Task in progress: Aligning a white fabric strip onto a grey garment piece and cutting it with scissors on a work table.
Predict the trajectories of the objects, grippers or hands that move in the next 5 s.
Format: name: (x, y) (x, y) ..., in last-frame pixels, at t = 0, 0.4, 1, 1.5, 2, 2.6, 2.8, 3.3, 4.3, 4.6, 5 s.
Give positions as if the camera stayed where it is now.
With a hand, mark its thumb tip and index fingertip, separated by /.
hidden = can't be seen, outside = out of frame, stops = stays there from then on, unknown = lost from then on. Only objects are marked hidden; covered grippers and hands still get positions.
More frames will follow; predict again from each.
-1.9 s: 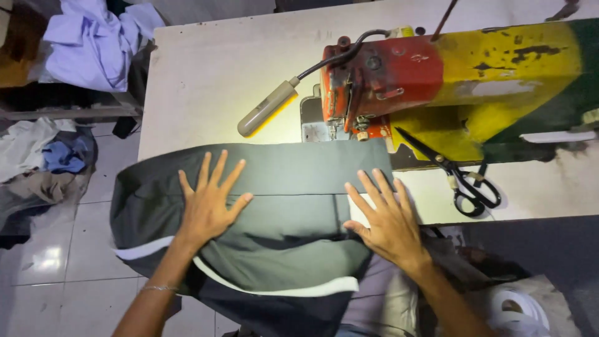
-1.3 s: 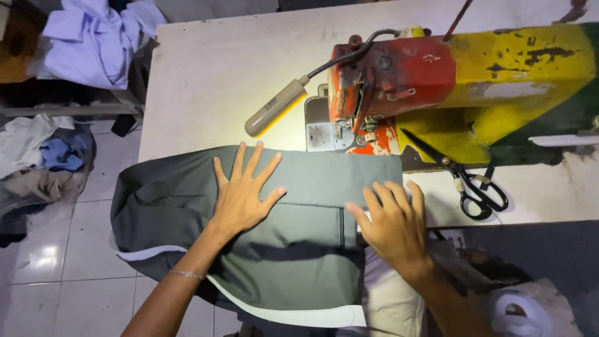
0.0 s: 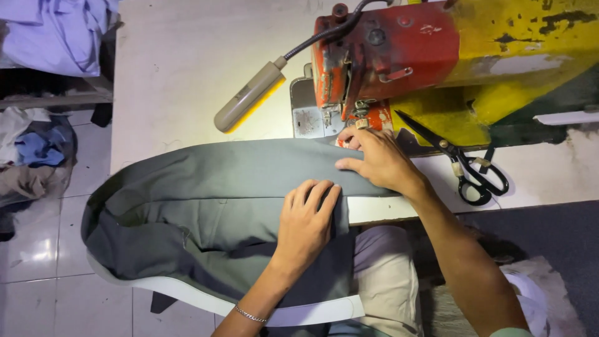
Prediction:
grey garment with white waistband strip: (229, 225) (231, 223) (233, 221) (231, 234) stops
left hand: (330, 202)/(339, 189) (330, 200)/(342, 186) (337, 200)/(345, 193) (327, 219)/(339, 200) (328, 220)/(337, 211) (327, 212)/(335, 207) (326, 219)/(335, 214) (327, 219)/(336, 209) (329, 220)/(337, 179) stops
right hand: (339, 166)/(342, 140) (344, 154)/(350, 146) (345, 152)/(362, 152) (372, 190)/(357, 189) (356, 198)/(359, 194) (364, 195)/(352, 180) (369, 192)/(354, 180) (367, 191)/(354, 180) (368, 197)/(353, 181) (364, 197)/(354, 182) (363, 195)/(352, 182)

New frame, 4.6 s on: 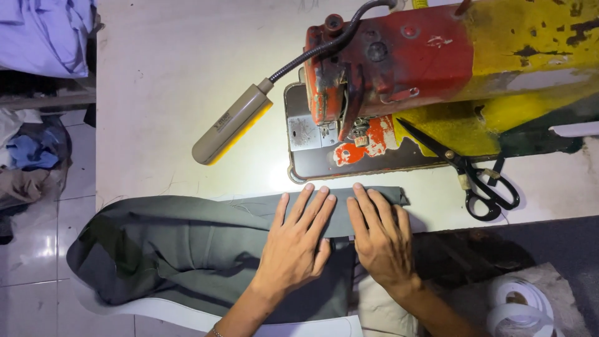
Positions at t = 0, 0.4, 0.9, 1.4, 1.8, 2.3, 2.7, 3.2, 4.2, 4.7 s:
grey garment with white waistband strip: (221, 259) (218, 262) (217, 266) (223, 263) (216, 260) (227, 269) (220, 272) (220, 265) stops
left hand: (326, 240)/(333, 198) (325, 241)/(329, 196) (324, 239)/(329, 197) (315, 238)/(323, 207) (312, 229)/(320, 209) (307, 228)/(314, 208) (286, 204)/(278, 212) (288, 199)/(267, 215) (315, 240)/(320, 213) (318, 239)/(331, 206)
right hand: (361, 216)/(351, 199) (361, 212)/(349, 197) (369, 221)/(350, 200) (370, 230)/(353, 202) (364, 232)/(351, 202) (370, 215)/(358, 207) (367, 198)/(368, 203) (366, 194)/(377, 199) (363, 220)/(347, 205) (353, 243)/(345, 203)

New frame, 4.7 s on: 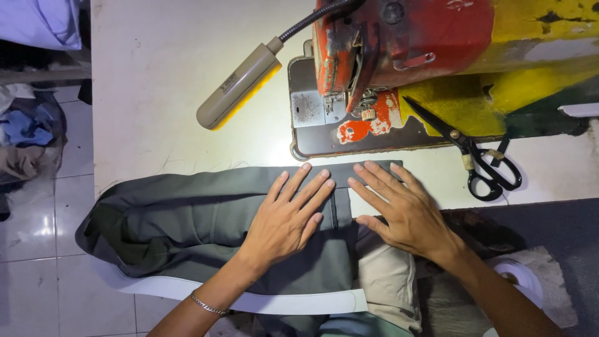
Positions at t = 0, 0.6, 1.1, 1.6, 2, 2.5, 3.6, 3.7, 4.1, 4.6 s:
grey garment with white waistband strip: (225, 236) (224, 239) (225, 237) (226, 234) (223, 233) (225, 229) (231, 237) (232, 237) (236, 230) (221, 224)
left hand: (320, 215)/(334, 182) (319, 219)/(332, 184) (316, 195)/(329, 164) (317, 193)/(327, 167) (317, 186)/(321, 153) (323, 207)/(302, 127) (317, 183)/(317, 157) (304, 181)/(307, 156) (179, 154)/(165, 142) (288, 192)/(286, 121)
right hand: (355, 220)/(348, 180) (356, 212)/(346, 180) (350, 185)/(342, 159) (348, 184)/(343, 160) (347, 184)/(358, 144) (348, 185)/(372, 146) (356, 172)/(350, 153) (360, 171)/(363, 157) (367, 186)/(359, 173) (362, 172)/(364, 163)

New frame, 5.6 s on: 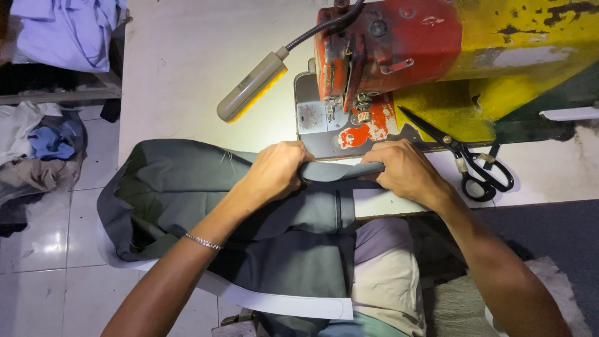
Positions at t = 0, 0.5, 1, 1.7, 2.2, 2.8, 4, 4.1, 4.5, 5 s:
grey garment with white waistband strip: (234, 225) (233, 228) (231, 228) (228, 233) (229, 232) (230, 234) (230, 227) (229, 225) (230, 223) (236, 238)
left hand: (294, 178)/(309, 166) (292, 183)/(311, 165) (317, 184)/(321, 180) (315, 187)/(323, 174) (314, 184)/(322, 168) (306, 193)/(319, 172) (314, 178)/(304, 171) (314, 174)/(324, 167) (314, 176)/(325, 171) (292, 196)/(289, 164)
right hand: (382, 173)/(363, 169) (386, 174)/(362, 165) (379, 183)/(365, 178) (375, 178)/(363, 178) (373, 183)/(367, 179) (392, 195)/(366, 176) (374, 180)/(364, 170) (373, 179)/(362, 167) (374, 179)/(361, 169) (382, 174)/(380, 156)

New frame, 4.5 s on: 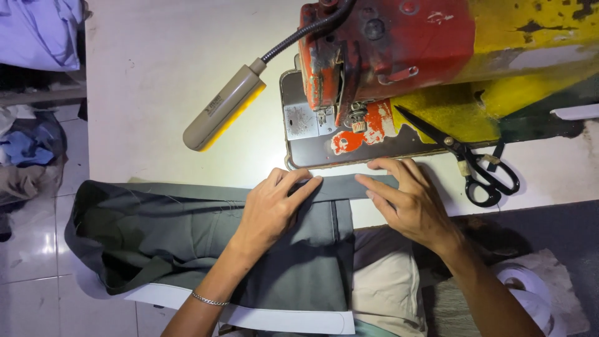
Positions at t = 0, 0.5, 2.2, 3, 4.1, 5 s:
grey garment with white waistband strip: (215, 248) (224, 260) (287, 232) (221, 332) (171, 174) (129, 195)
left hand: (305, 189)/(317, 182) (282, 212)/(277, 178) (193, 270)/(196, 256) (144, 93)/(136, 80) (110, 211)/(106, 217) (261, 212)/(275, 192)
right hand: (370, 190)/(356, 179) (378, 183)/(377, 164) (332, 264)/(351, 255) outside (270, 277)/(254, 285) (266, 252)/(262, 206)

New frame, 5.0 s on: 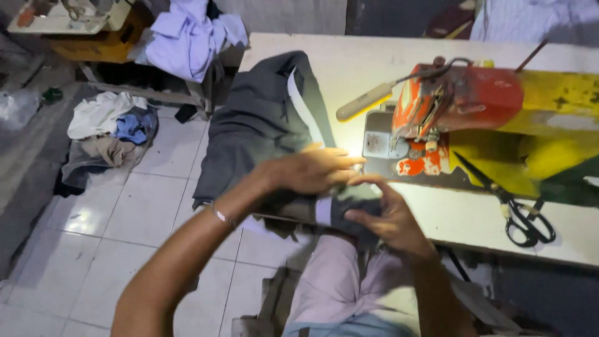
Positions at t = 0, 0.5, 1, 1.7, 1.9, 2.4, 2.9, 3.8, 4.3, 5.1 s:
grey garment with white waistband strip: (271, 145) (278, 148) (278, 149) (278, 158) (282, 153) (286, 147) (282, 147) (274, 154) (273, 156) (273, 144)
black tailor's scissors: (505, 198) (505, 198) (505, 198) (505, 198) (505, 198) (505, 198) (506, 197) (466, 201) (443, 200) (407, 217)
left hand: (355, 178)/(361, 173) (288, 97)/(289, 103) (315, 122)/(309, 114) (361, 206)/(344, 181) (361, 180)/(361, 153) (367, 176)/(365, 154) (353, 181)/(358, 166) (363, 231)/(371, 177) (364, 237)/(375, 175) (366, 234)/(367, 171)
right hand: (343, 216)/(350, 181) (346, 205)/(343, 219) (355, 225)/(349, 240) (390, 242)/(392, 262) (382, 233)/(385, 252) (391, 224)/(393, 214) (513, 233)/(517, 213) (479, 217)/(464, 208) (458, 216)/(449, 205) (417, 243)/(418, 221)

